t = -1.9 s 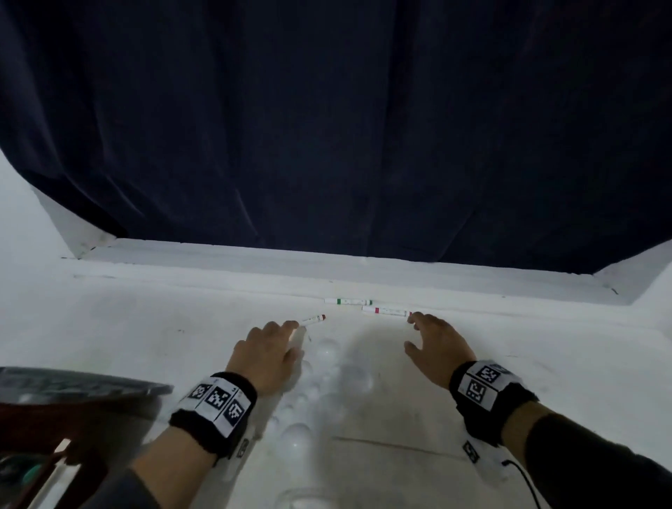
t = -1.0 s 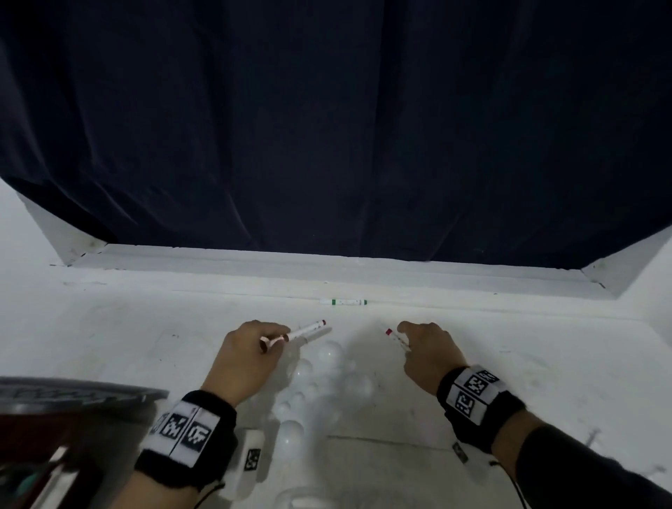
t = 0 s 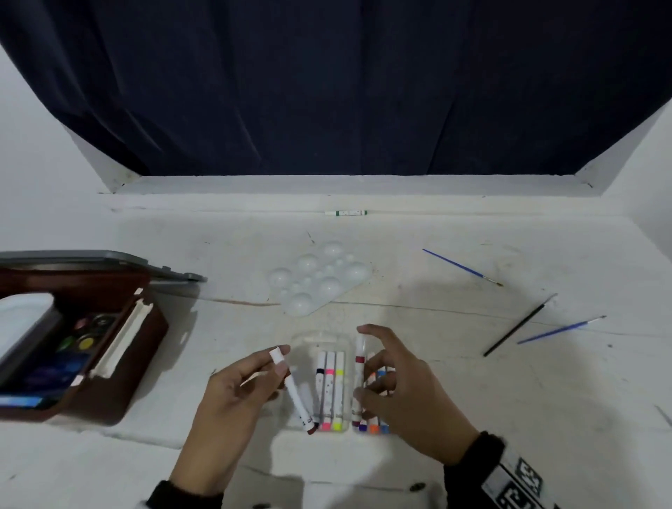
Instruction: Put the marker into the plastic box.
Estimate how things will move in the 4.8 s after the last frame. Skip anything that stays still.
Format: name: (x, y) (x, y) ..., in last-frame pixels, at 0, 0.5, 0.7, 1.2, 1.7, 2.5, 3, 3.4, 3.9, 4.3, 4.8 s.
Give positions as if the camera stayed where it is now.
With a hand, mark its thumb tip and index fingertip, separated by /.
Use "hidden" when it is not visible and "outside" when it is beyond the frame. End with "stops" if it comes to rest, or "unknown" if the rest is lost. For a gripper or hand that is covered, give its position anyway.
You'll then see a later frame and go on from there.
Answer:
white marker with brown band: (294, 390) (310, 394) stops
white marker with red band: (358, 380) (330, 392) (331, 391) (325, 392) stops
white marker with green band: (348, 213) (348, 213) (348, 213) (348, 213) (348, 213) (348, 213) (348, 213) (348, 210) (347, 221) (318, 203) (265, 377)
left hand: (286, 369)/(294, 350) (293, 364)/(293, 350) (299, 363)/(298, 347) (298, 401)/(303, 341) (299, 406)/(303, 346) (295, 397)/(302, 362) (326, 231)/(327, 225) (344, 215)/(342, 206) (330, 219)/(335, 218) (311, 205)/(312, 199) (270, 364)/(276, 357)
right hand: (359, 389)/(354, 331) (309, 395)/(310, 347) (307, 392)/(311, 346) (300, 401)/(309, 347) (298, 417)/(314, 364) (306, 369)/(315, 337) (366, 254)/(379, 248) (371, 247)/(378, 247) (371, 258)/(377, 251) (364, 268)/(364, 249) (326, 387)/(323, 353)

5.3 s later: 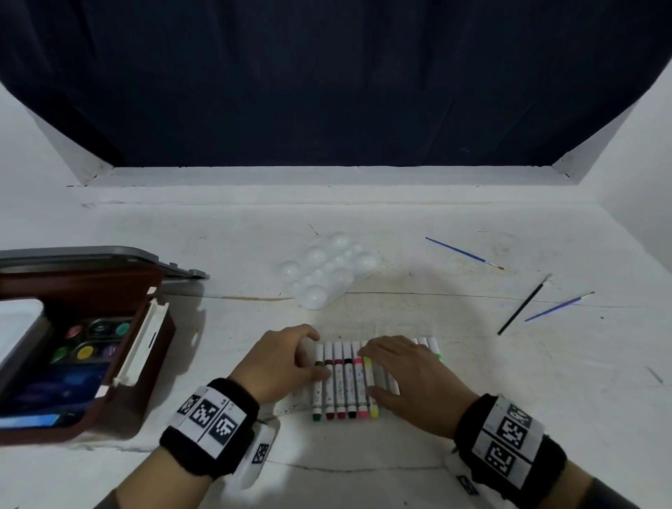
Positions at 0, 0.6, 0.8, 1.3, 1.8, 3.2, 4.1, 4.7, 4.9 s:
clear plastic marker case: (376, 376) (376, 376) (376, 376) (377, 375) (337, 356) (344, 356) (213, 326) (123, 340) (134, 345)
left hand: (332, 368)/(322, 341) (331, 395)/(320, 350) (329, 395)/(322, 352) (299, 391)/(317, 369) (330, 352)/(343, 332) (327, 380)/(325, 321) (17, 339)/(35, 286) outside outside
right hand: (365, 386)/(357, 348) (377, 390)/(373, 341) (382, 388)/(376, 340) (412, 353)/(416, 314) (376, 389)/(382, 374) (342, 380)/(346, 311) (100, 412)/(181, 300) (0, 404)/(56, 320) (15, 396)/(67, 319)

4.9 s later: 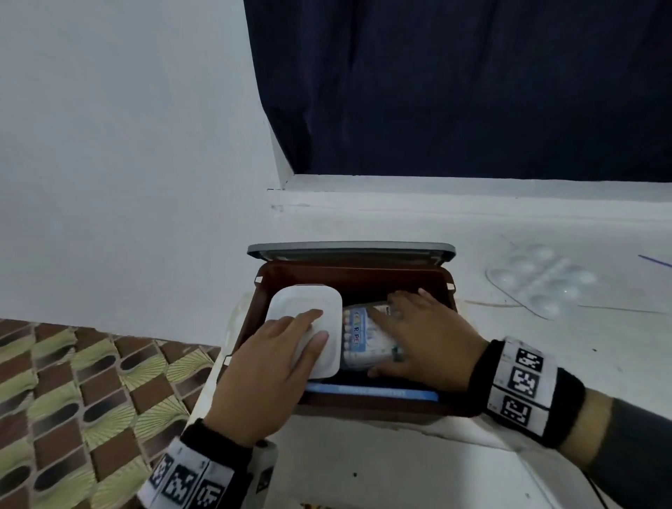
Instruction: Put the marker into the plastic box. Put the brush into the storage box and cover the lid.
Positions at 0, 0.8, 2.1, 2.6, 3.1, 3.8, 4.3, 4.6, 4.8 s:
clear plastic marker case: (376, 337) (383, 331) hidden hidden hidden hidden hidden (387, 323) (387, 323)
blue paintbrush: (656, 260) (656, 260) (663, 282) (648, 288) outside outside (626, 329) (598, 334) (605, 346)
blue paintbrush: outside outside outside outside outside outside outside (661, 349) (643, 347)
left hand: (321, 338)/(323, 313) (396, 326)/(398, 297) outside outside outside outside outside (660, 342)/outside (668, 350)/outside
right hand: (368, 371)/(368, 307) (418, 331)/(411, 288) outside outside outside outside outside outside outside/(661, 323)

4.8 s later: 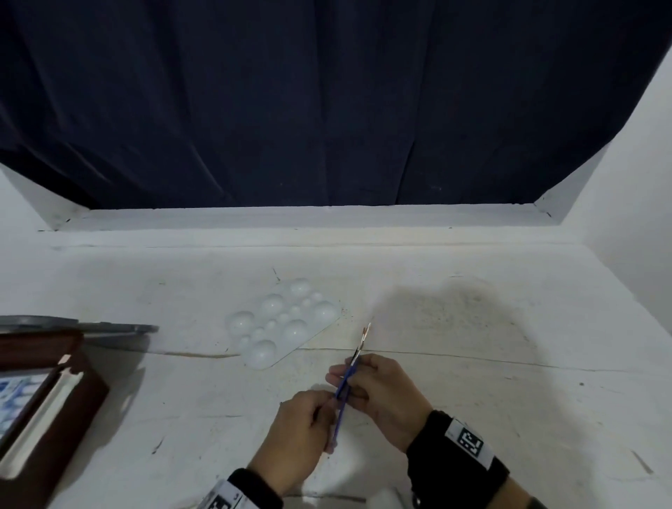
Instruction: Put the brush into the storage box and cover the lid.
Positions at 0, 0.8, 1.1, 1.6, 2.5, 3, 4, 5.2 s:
blue paintbrush: (344, 384) (388, 331) (379, 259) (293, 307) outside outside outside outside
blue paintbrush: (345, 390) (400, 328) (395, 253) (300, 314) outside outside outside outside
black paintbrush: (349, 375) (396, 322) (388, 249) (304, 295) outside outside outside outside
left hand: (330, 400)/(335, 429) (333, 327)/(350, 334) (311, 281)/(355, 290) (272, 302)/(310, 297) outside outside outside outside
right hand: (350, 380)/(341, 367) (401, 300)/(396, 296) (393, 227)/(379, 219) (303, 267)/(290, 247) outside outside outside (169, 384)/(175, 379)

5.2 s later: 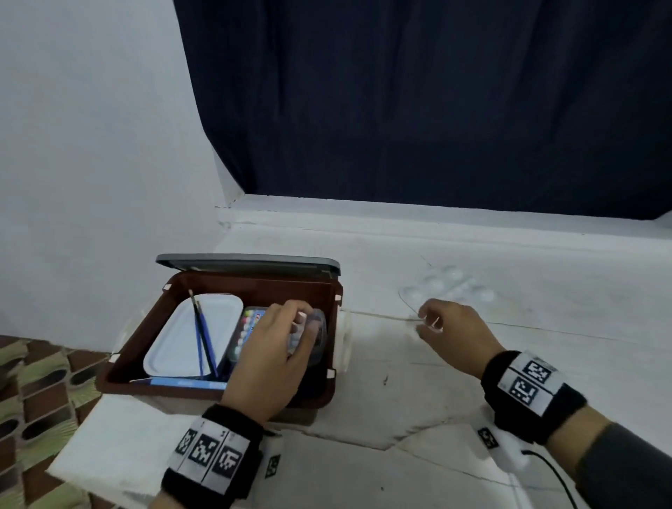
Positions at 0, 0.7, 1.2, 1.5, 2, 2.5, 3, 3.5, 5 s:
white plastic paint palette: (446, 292) (416, 346) (409, 338) (430, 336) (411, 299) (282, 262) (230, 304) (231, 327) hidden
gray storage box lid: (249, 263) (249, 263) (249, 263) (249, 263) (249, 263) (249, 263) (249, 263) (253, 267) (244, 335)
left hand: (313, 321)/(316, 319) (317, 323)/(319, 322) (314, 323)/(317, 326) (314, 322)/(316, 323) (304, 315)/(305, 306) (151, 277)/(163, 273) (159, 246)/(181, 232) (172, 267)/(186, 269) (126, 331)/(150, 316)
right hand: (418, 326)/(420, 323) (421, 372)/(434, 336) (429, 359)/(421, 333) (452, 312)/(436, 297) (460, 297)/(444, 273) (315, 265)/(286, 235) (256, 329)/(194, 315) (232, 353)/(190, 344) (304, 346)/(307, 338)

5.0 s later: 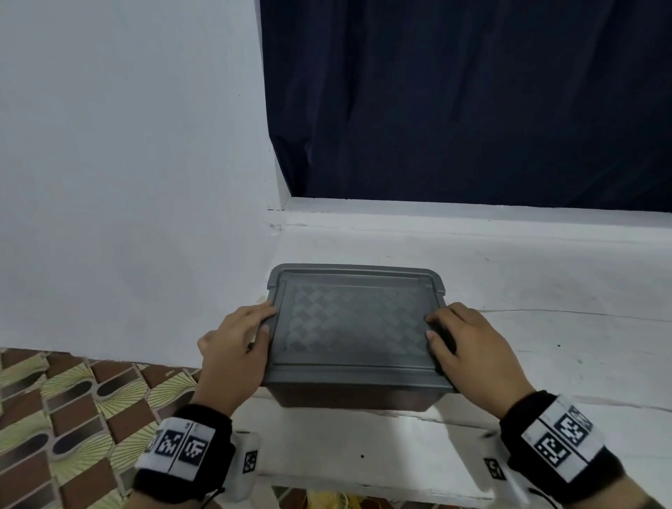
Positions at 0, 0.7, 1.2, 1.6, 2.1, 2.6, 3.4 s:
gray storage box lid: (355, 327) (355, 328) (354, 329) (351, 333) (353, 316) (355, 268) (354, 245)
brown storage box: (355, 367) (357, 366) (356, 364) (353, 363) (352, 325) (350, 260) (349, 234)
left hand: (266, 324)/(279, 311) (260, 328)/(257, 309) (290, 341)/(280, 303) (282, 330)/(281, 302) (294, 288)/(275, 248) (297, 229)/(288, 212) (302, 203)/(300, 191)
right hand: (430, 333)/(428, 326) (450, 325)/(437, 323) (442, 324)/(442, 299) (424, 321)/(437, 306) (408, 286)/(428, 265) (396, 233)/(405, 216) (388, 207)/(395, 195)

